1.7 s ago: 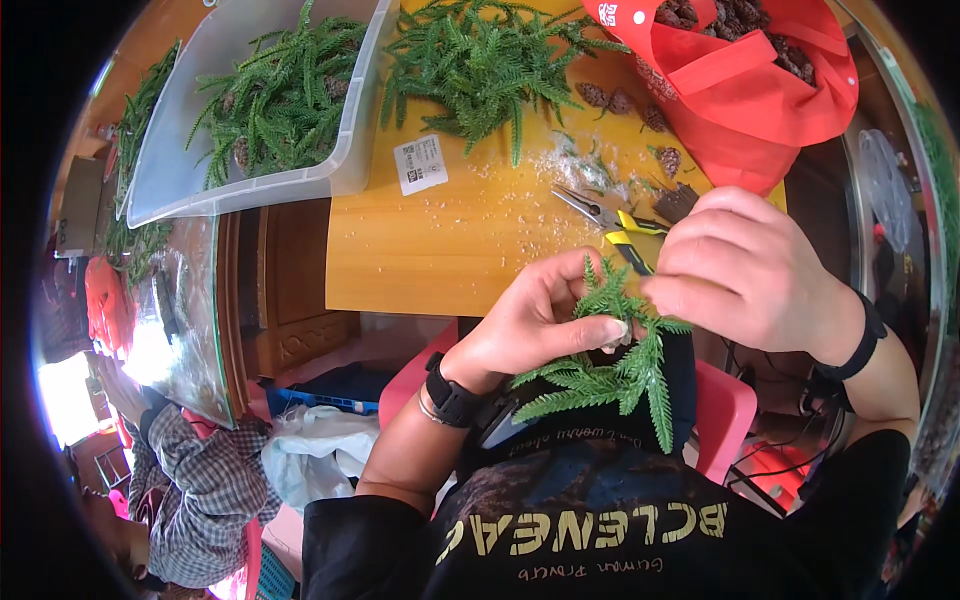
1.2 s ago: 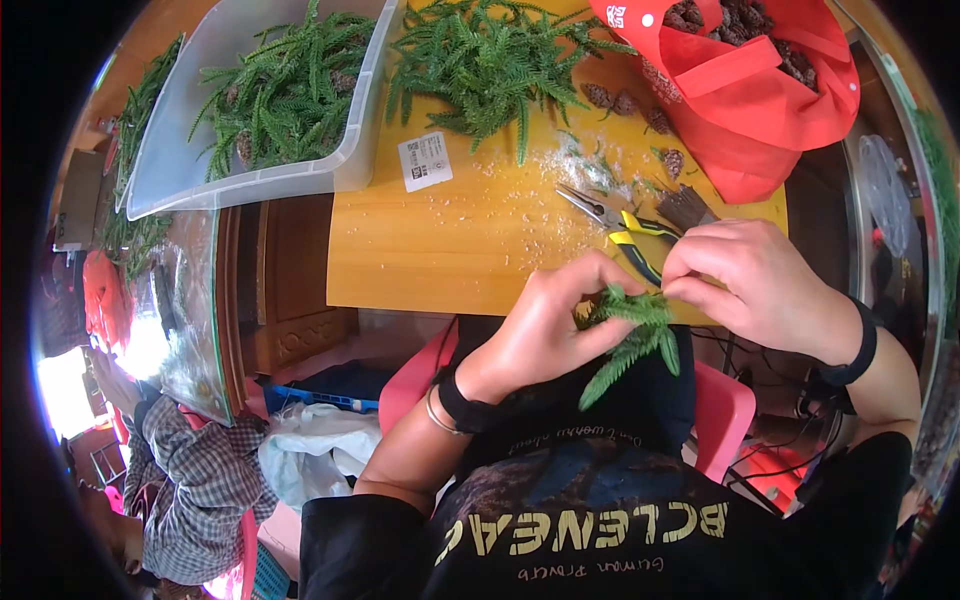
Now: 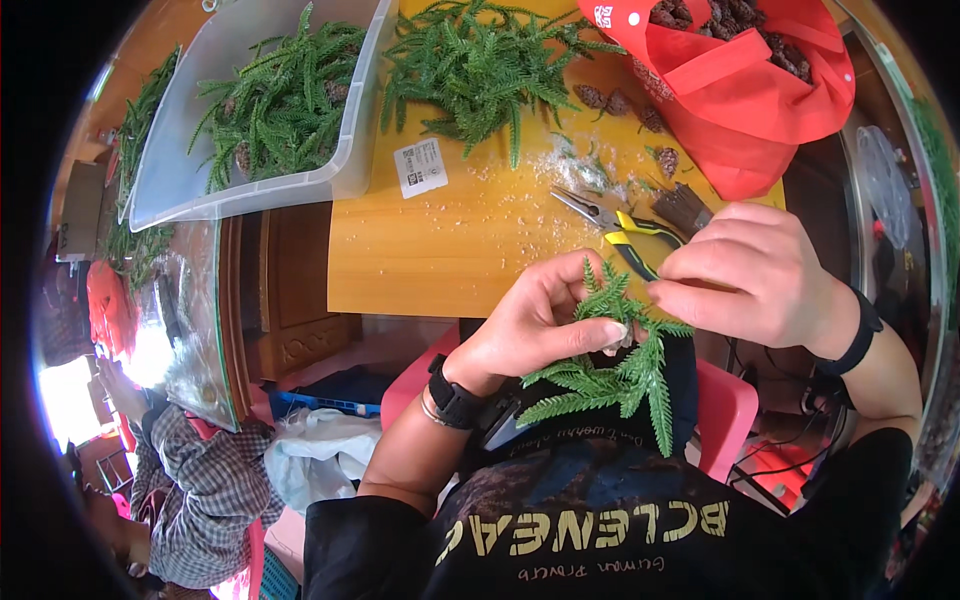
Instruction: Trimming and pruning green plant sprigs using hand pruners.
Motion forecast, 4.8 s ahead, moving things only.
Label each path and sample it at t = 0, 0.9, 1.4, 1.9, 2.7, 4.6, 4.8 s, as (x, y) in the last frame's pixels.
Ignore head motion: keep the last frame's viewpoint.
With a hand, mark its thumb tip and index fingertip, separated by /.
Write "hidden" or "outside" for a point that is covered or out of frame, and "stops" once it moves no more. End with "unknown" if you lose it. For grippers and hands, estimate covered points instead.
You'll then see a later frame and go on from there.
green fir sprig bunch with pine cone: (619, 354) (614, 323) (606, 318) (616, 306) (630, 264) (646, 251) (652, 251)
yellow and black needle-nose pliers: (612, 225) (615, 227) (616, 232) (724, 219) (715, 245) (736, 231) (733, 230)
left hand: (620, 331)/(619, 298) (609, 309)/(598, 270) (594, 291)/(588, 255) (607, 297)/(593, 260) (616, 250)/(615, 219) (642, 246)/(610, 211) (641, 261)/(616, 210)
right hand: (685, 302)/(673, 289) (659, 285)/(650, 235) (647, 270)/(655, 246) (764, 256)/(710, 261) (732, 294)/(747, 270) (756, 274)/(793, 266) (757, 275)/(790, 264)

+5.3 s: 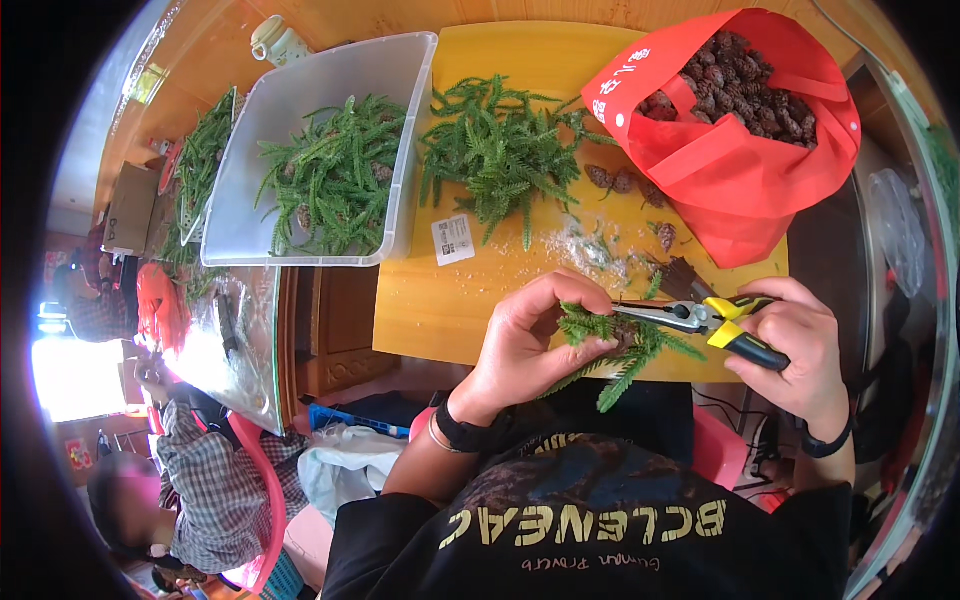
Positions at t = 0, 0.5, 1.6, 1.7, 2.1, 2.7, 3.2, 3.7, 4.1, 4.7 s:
green fir sprig bunch with pine cone: (618, 339) (611, 337) (600, 344) (601, 345) (594, 350) (601, 360) (601, 370) (590, 398) (562, 372) (577, 351)
yellow and black needle-nose pliers: (708, 319) (707, 324) (700, 334) (702, 337) (708, 354) (716, 384) (710, 393) (705, 419) (699, 435) (694, 332)
left hand: (606, 349)/(602, 310) (599, 332)/(590, 314) (595, 346)/(583, 328) (595, 343)/(584, 326) (598, 342)/(583, 325) (601, 349)/(592, 343) (602, 356)/(592, 338) (598, 403)/(586, 370) (573, 376)/(559, 351) (573, 355)/(551, 327)
right hand: (733, 362)/(765, 344) (729, 366)/(758, 347) (726, 373)/(766, 362) (728, 377)/(769, 363) (741, 382)/(765, 372) (769, 380)/(755, 407) (773, 440)/(734, 448) (773, 441)/(759, 478) (773, 456)/(748, 496) (730, 393)/(759, 367)

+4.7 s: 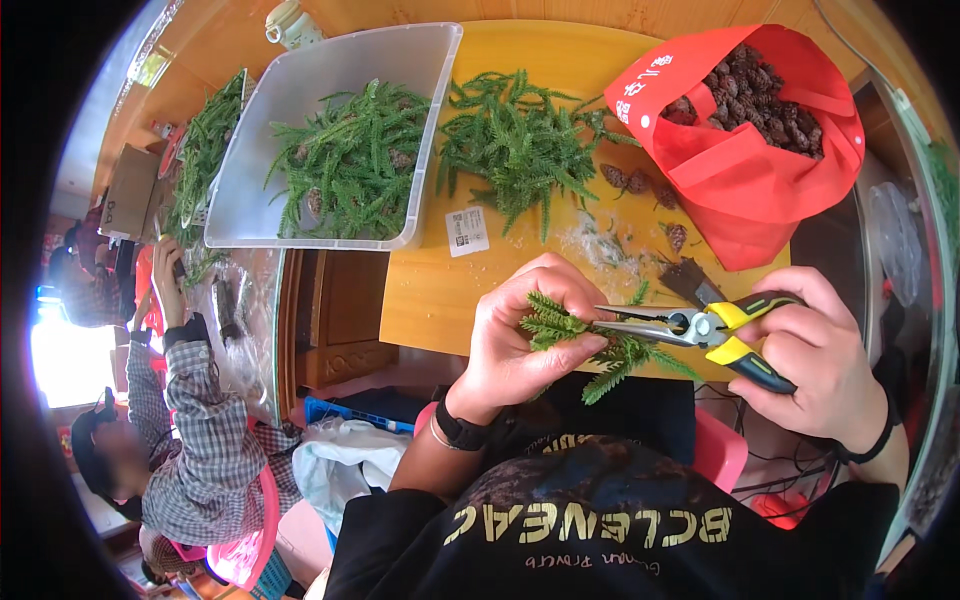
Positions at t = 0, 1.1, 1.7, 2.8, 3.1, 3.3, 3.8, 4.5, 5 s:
green fir sprig bunch with pine cone: (603, 342) (604, 343) (604, 344) (604, 344) (603, 343) (601, 344) (604, 347) (604, 380) (600, 390)
yellow and black needle-nose pliers: (711, 327) (711, 338) (711, 335) (710, 318) (710, 319) (710, 320) (713, 334) (723, 335) (727, 348)
left hand: (599, 346)/(578, 319) (603, 344)/(589, 327) (602, 341)/(593, 327) (598, 342)/(582, 307) (603, 342)/(587, 303) (599, 336)/(590, 303) (603, 335)/(591, 311) (609, 383)/(600, 341) (607, 396)/(603, 362)
right hand: (743, 386)/(772, 361) (754, 380)/(783, 362) (754, 376)/(783, 362) (742, 383)/(767, 352) (741, 383)/(769, 355) (738, 382)/(772, 356) (743, 384)/(772, 365) (775, 370)/(792, 335) (779, 376)/(805, 347)

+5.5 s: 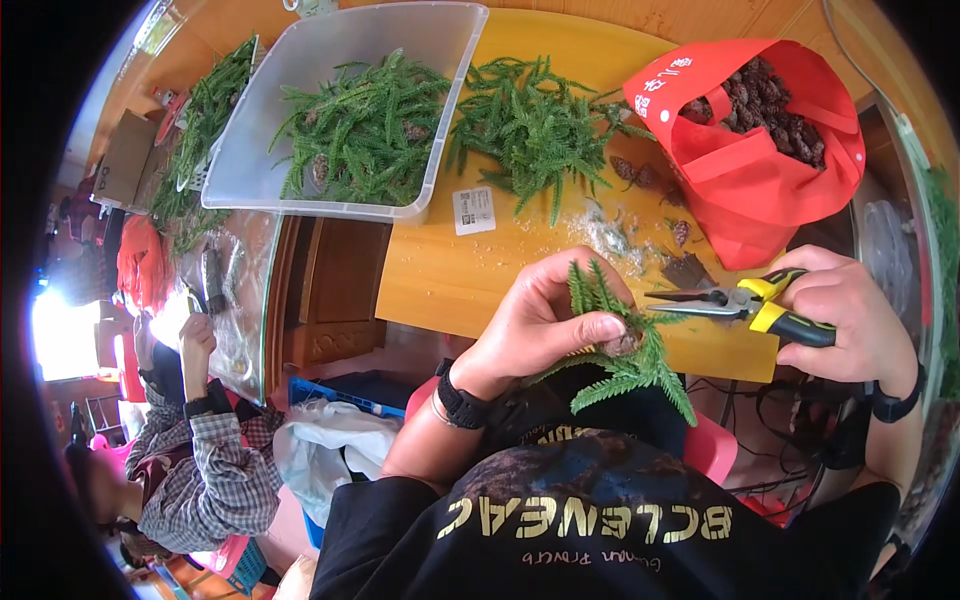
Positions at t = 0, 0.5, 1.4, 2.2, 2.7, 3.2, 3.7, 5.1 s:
green fir sprig bunch with pine cone: (619, 342) (629, 319) (263, 48) hidden hidden hidden hidden hidden
yellow and black needle-nose pliers: (746, 304) (805, 272) (813, 310) (811, 301) (778, 302) (805, 305) stops
small brown pine cone: (622, 168) (622, 168) (622, 168) (622, 168) (622, 168) (622, 168) (622, 168) (653, 268)
left hand: (624, 331)/(614, 301) (615, 303)/(599, 269) (234, 32)/(240, 34) (268, 9)/(270, 18) (652, 250)/(666, 226) (641, 239)/(640, 234) (654, 242)/(645, 238) (656, 290)/(661, 237)
right hand: (780, 364)/(802, 330) (765, 354)/(751, 316) (776, 351)/(774, 340) (777, 343)/(782, 340) (749, 336)/(766, 333) (746, 330)/(760, 321) (707, 275)/(710, 261) (712, 306)/(718, 296)

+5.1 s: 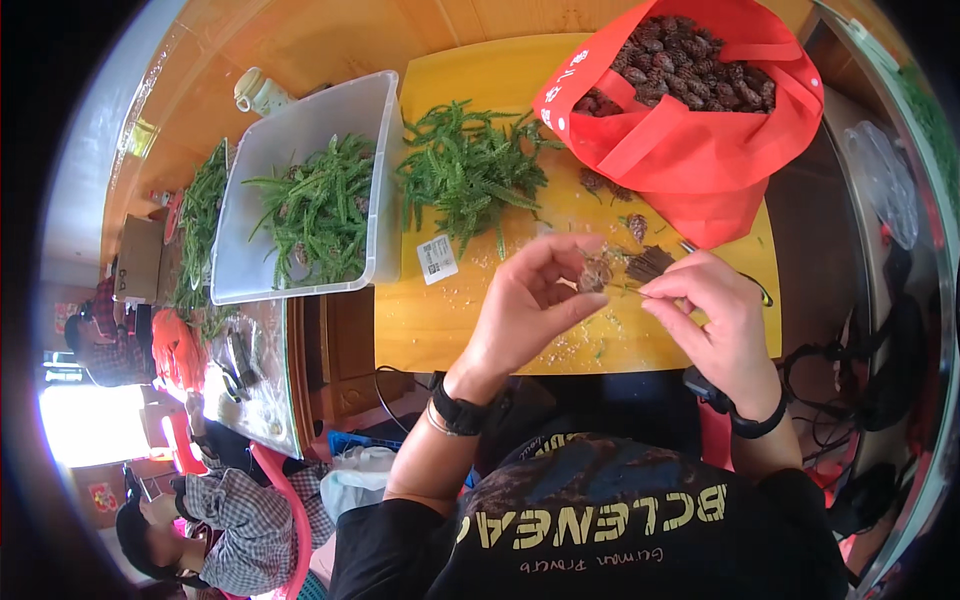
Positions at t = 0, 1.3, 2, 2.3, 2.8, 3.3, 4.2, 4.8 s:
small brown pine cone: (593, 277) (601, 307) (598, 343) (599, 350) (602, 318) (600, 311) (605, 323) (600, 324)
left hand: (596, 300)/(591, 245) (586, 311)/(609, 285) (584, 328)/(607, 327) (602, 335)/(607, 339) (600, 320)/(609, 304) (585, 309)/(604, 289) (592, 323)/(612, 306) (590, 324)/(606, 308)
right hand: (658, 301)/(657, 292) (637, 309)/(643, 294) (650, 332)/(606, 314) (640, 336)/(612, 306) (653, 305)/(625, 270) (633, 298)/(636, 283) (614, 289)/(615, 289) (620, 298)/(604, 288)

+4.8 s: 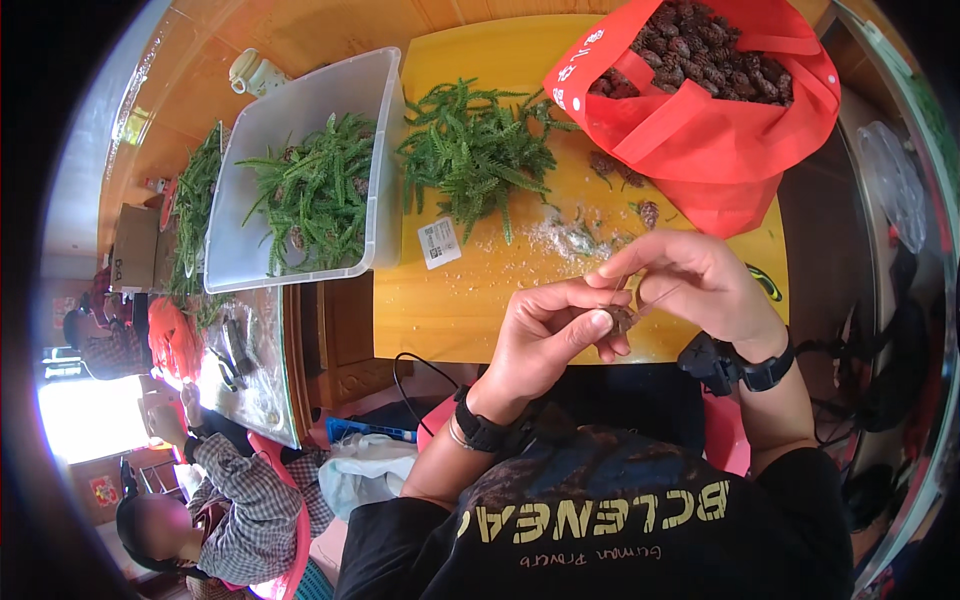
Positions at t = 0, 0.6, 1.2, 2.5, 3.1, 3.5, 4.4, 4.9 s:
yellow and black needle-nose pliers: (749, 274) (749, 274) (749, 274) (736, 269) (757, 293) (673, 301) (665, 302) (663, 296)
small brown pine cone: (617, 318) (618, 325) (626, 315) (589, 296) (569, 289) (577, 291) (586, 290) (581, 277)
thin brown wire: (636, 294) (630, 306) (628, 287) (609, 279) (592, 272) (574, 269) (585, 260) (585, 231)
left hand: (605, 318)/(621, 301) (615, 332)/(626, 315) (622, 322)/(632, 303) (579, 301)/(585, 271) (545, 277)/(562, 262) (557, 277)/(568, 260) (569, 280)/(570, 274) (576, 281)/(573, 254)
right hand: (639, 293)/(622, 281) (634, 336)/(643, 313) (641, 311)/(652, 303) (747, 292)/(758, 269) (754, 326)/(766, 322) (688, 343)/(697, 320) (674, 334)/(703, 329) (663, 334)/(695, 331)

